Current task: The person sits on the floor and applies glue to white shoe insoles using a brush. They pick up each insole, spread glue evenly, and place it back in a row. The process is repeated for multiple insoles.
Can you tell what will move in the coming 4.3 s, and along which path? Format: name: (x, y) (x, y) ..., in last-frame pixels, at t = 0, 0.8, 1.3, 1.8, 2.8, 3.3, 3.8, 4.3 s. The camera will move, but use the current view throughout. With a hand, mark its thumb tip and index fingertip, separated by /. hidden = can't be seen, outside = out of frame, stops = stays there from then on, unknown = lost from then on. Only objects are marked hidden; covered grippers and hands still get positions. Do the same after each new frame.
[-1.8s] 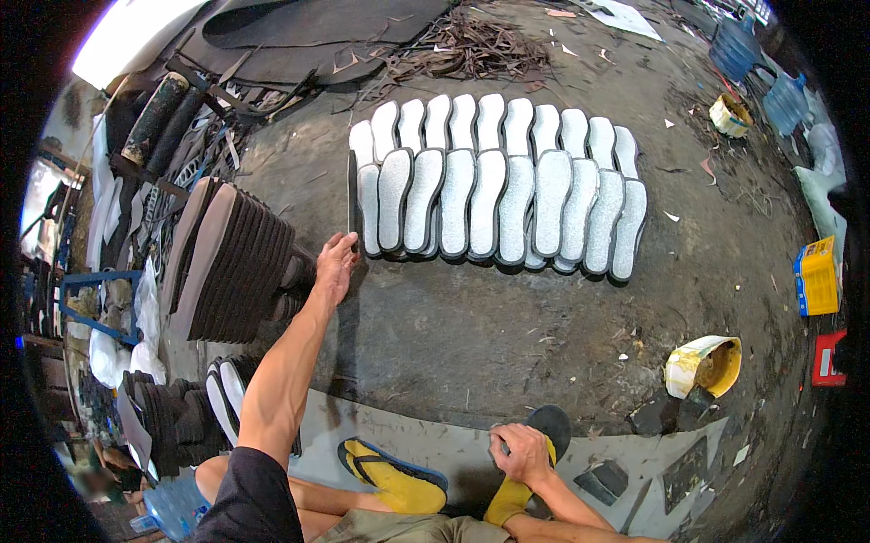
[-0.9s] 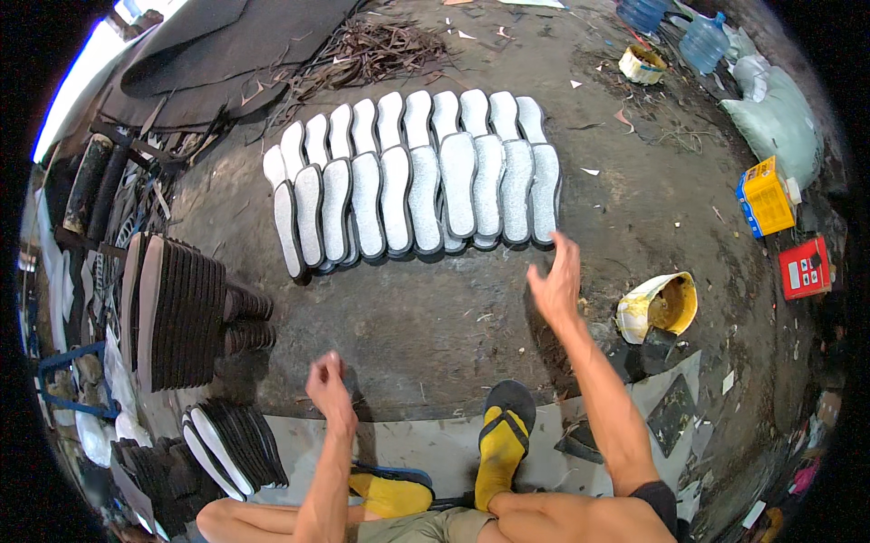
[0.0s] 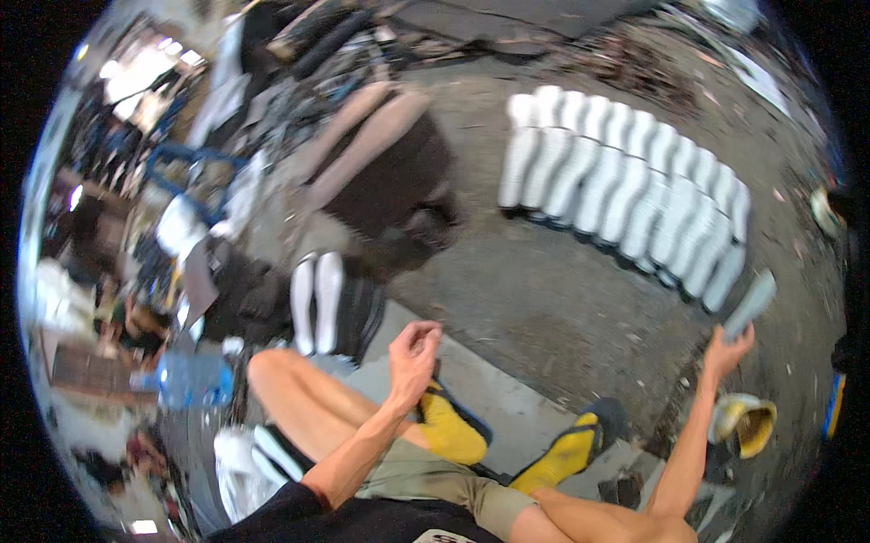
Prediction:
white insole with black rim: (749, 305) (660, 311) (655, 324) (539, 326) (541, 332) (727, 291) (729, 277) (729, 277)
white insole with black rim: (328, 301) (328, 301) (331, 295) (499, 323) (524, 331) (455, 315) (462, 330) (581, 340)
left hand: (436, 332)/(437, 329) (316, 313)/(292, 302) (348, 304)/(322, 297) (485, 331)/(500, 303) (525, 335)/(526, 307) (462, 329)/(445, 303) (467, 349)/(450, 323) (572, 372)/(571, 332)
right hand: (720, 326)/(750, 323) (634, 367)/(663, 335) (623, 377)/(653, 346) (518, 408)/(541, 347) (514, 410)/(536, 353) (701, 318)/(751, 310) (701, 312)/(736, 305) (713, 477)/(706, 467)

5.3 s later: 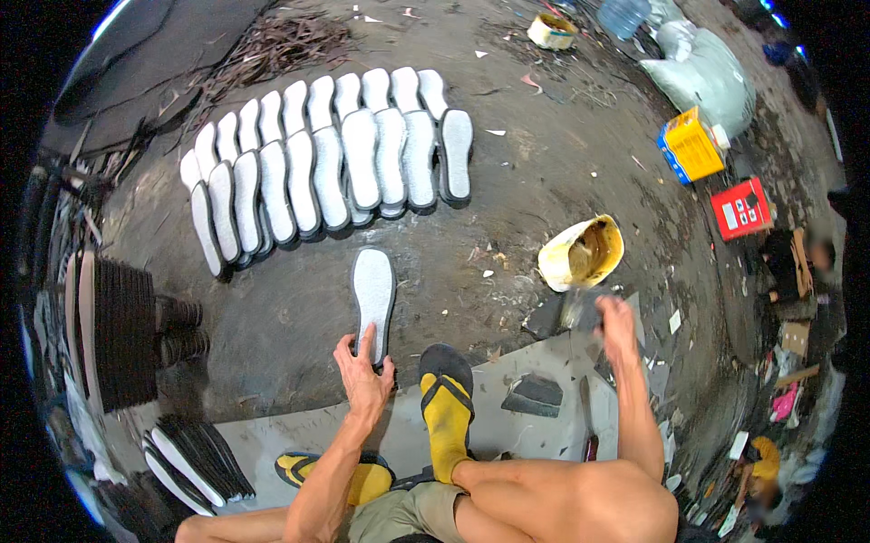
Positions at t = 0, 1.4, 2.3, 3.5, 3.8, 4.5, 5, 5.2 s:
white insole with black rim: (374, 301) (363, 303) (356, 288) (354, 291) (354, 291) (354, 315) (355, 312) (357, 308)
flat black glue spreader: (587, 308) (402, 254) (376, 240) (361, 357) (476, 250) (358, 264) (368, 318) (362, 335)
left hand: (385, 362)/(370, 326) (392, 363)/(377, 326) (383, 347)/(364, 313) (326, 364)/(317, 346) (346, 357)/(327, 342) (359, 368)/(323, 336) stops
right hand: (601, 294)/(596, 303) (400, 252)/(406, 239) (384, 242)/(376, 229) (364, 346)/(348, 334) (481, 242)/(490, 242) (384, 264)/(355, 253) (384, 318)/(362, 302) (379, 335)/(363, 318)

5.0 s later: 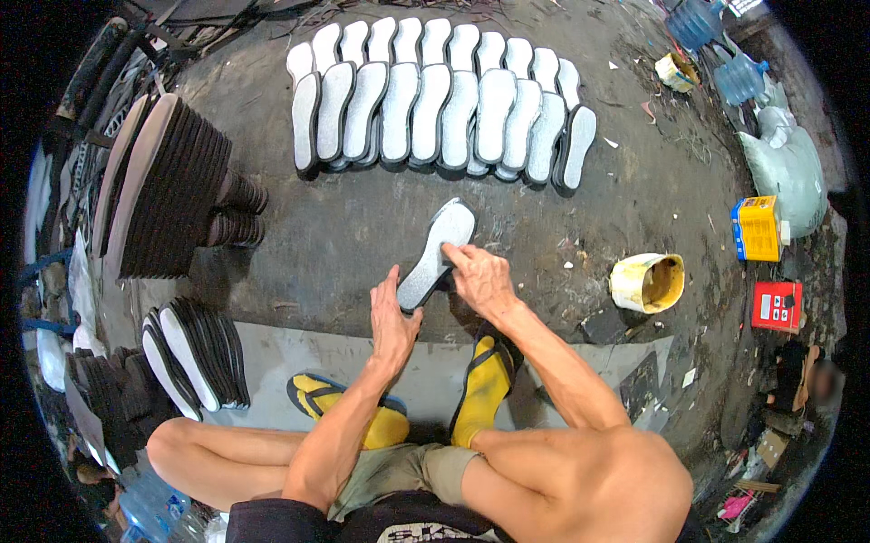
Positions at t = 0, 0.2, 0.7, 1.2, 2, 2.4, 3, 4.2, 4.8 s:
white insole with black rim: (436, 254) (439, 251) (484, 174) (579, 80) stops
flat black glue spreader: (450, 265) (441, 278) (620, 254) (616, 303) (520, 255) (503, 264) (580, 274) (627, 274) (456, 202)
small stack of white insoles: hidden hidden hidden hidden (198, 343) (202, 335) (204, 338) (298, 276) (298, 276)
white insole with black rim: hidden hidden hidden hidden (185, 346) (192, 338) (197, 332) (452, 250) (455, 258)
left hand: (418, 311)/(396, 268) (418, 309)/(397, 268) (491, 239)/(444, 196) (592, 113)/(553, 73) (201, 348)/(168, 356) (231, 351)/(186, 358) (233, 364)/(180, 349) (456, 294)/(441, 247) (441, 321)/(439, 281)
right hand: (461, 270)/(447, 247) (454, 285)/(445, 262) (629, 249)/(626, 243) (620, 297)/(620, 289) (532, 251)/(530, 242) (513, 257)/(510, 248) (585, 269)/(582, 256) (640, 263)/(629, 250) (465, 210)/(449, 198)

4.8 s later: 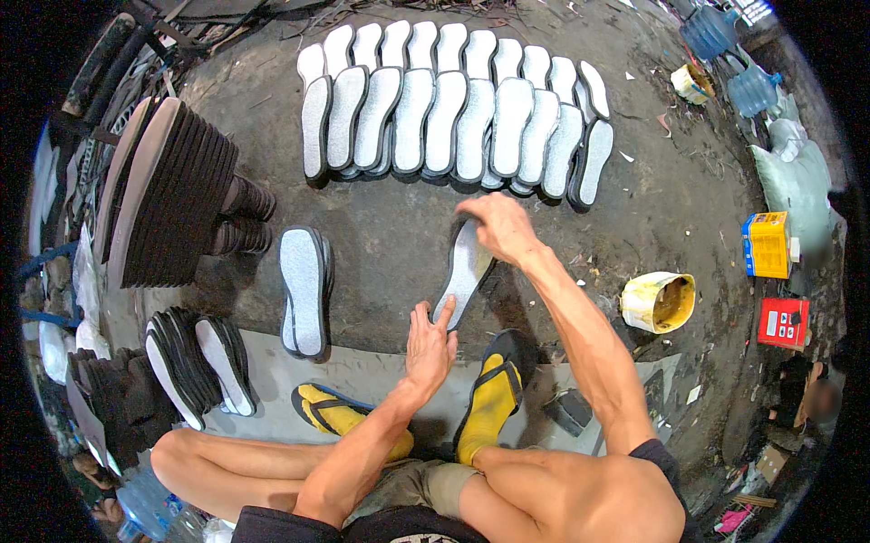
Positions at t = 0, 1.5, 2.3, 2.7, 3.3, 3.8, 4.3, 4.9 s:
flat black glue spreader: (469, 214) (477, 234) (634, 273) (625, 299) (596, 269) (502, 223) (479, 300) (479, 277)
white insole with black rim: (466, 271) (466, 265) (492, 246) (581, 75) stops
white insole with black rim: (302, 289) (302, 289) (302, 289) (302, 289) (305, 269) (464, 272) (464, 270) (471, 262)
left hand: (450, 336)/(450, 296) (440, 325)/(436, 290) (498, 307)/(460, 258) (599, 115)/(547, 72) (329, 306)/(296, 285) (453, 335)/(449, 291) (453, 333)/(451, 292) (440, 330)/(440, 294)
right hand: (478, 224)/(462, 210) (484, 245)/(472, 228) (643, 264)/(641, 254) (634, 291)/(636, 282) (602, 261)/(595, 248) (494, 227)/(497, 219) (494, 280)/(483, 261) (483, 288)/(479, 270)

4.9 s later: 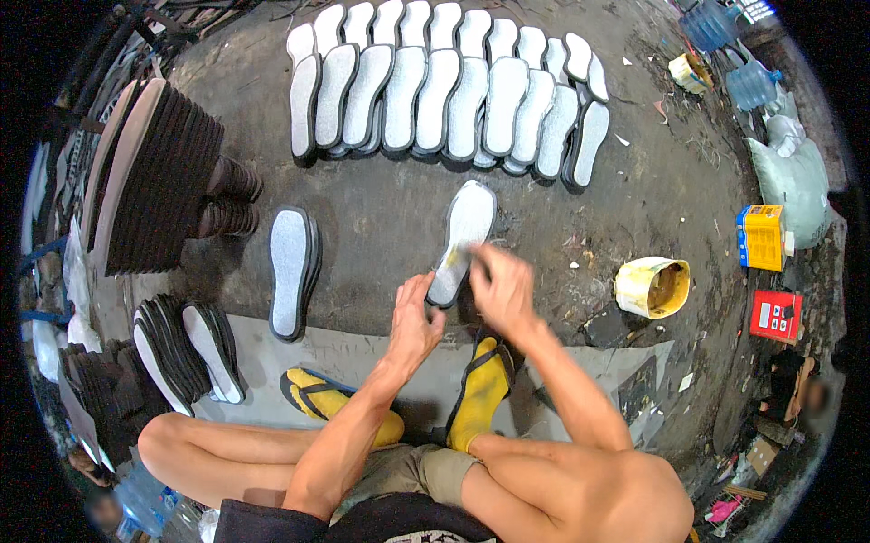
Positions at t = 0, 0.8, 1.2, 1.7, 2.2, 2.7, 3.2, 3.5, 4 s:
flat black glue spreader: (470, 258) (419, 312) (679, 278) (652, 317) (668, 281) (649, 312) (464, 211) (414, 230) (460, 192)
white insole with black rim: (462, 242) (462, 240) (463, 250) (550, 53) stops
white insole with black rim: (288, 271) (288, 271) (288, 271) (288, 271) (285, 262) (372, 229) (436, 251) (436, 262) (444, 238)
left hand: (431, 312)/(430, 275) (383, 295)/(369, 271) (463, 308)/(430, 260) (566, 80)/(519, 39) (307, 275)/(268, 251) (390, 270)/(359, 238) (433, 317)/(425, 276) (433, 317)/(429, 276) (433, 306)/(429, 266)
right hand: (474, 269)/(470, 250) (441, 307)/(435, 289) (667, 286)/(683, 268) (655, 322)/(659, 305) (673, 279)/(678, 285) (665, 303)/(657, 293) (459, 210)/(464, 204) (441, 214)/(416, 209) (475, 202)/(462, 183)

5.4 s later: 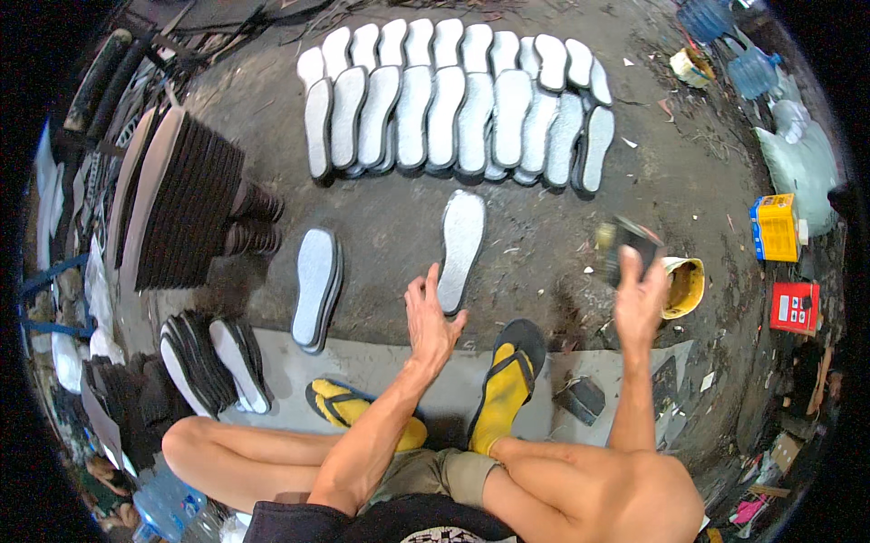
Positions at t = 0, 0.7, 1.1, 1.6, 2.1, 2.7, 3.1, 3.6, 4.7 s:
flat black glue spreader: (631, 251) (671, 321) (686, 280) (638, 331) (494, 228) (480, 270) (462, 299) (434, 258) (669, 320)
white insole with black rim: (459, 251) (514, 52) stops
white insole with black rim: (313, 286) (313, 286) (312, 284) (332, 256) (460, 267) (463, 260) (467, 247) (464, 246) (471, 241)
left hand: (457, 311)/(431, 268) (536, 89)/(480, 55) (335, 265)/(305, 239) (352, 293)/(326, 271) (454, 327)/(447, 286) (453, 324)/(449, 283) (426, 313)/(434, 279) (451, 315)/(436, 279) (474, 307)/(439, 264)
right hand: (627, 256)/(631, 240) (673, 327)/(677, 309) (689, 279)/(695, 283) (650, 320)/(643, 312) (486, 229)/(493, 223) (492, 268)/(480, 248) (473, 299)/(467, 280) (457, 233)/(445, 222) (667, 325)/(675, 311)

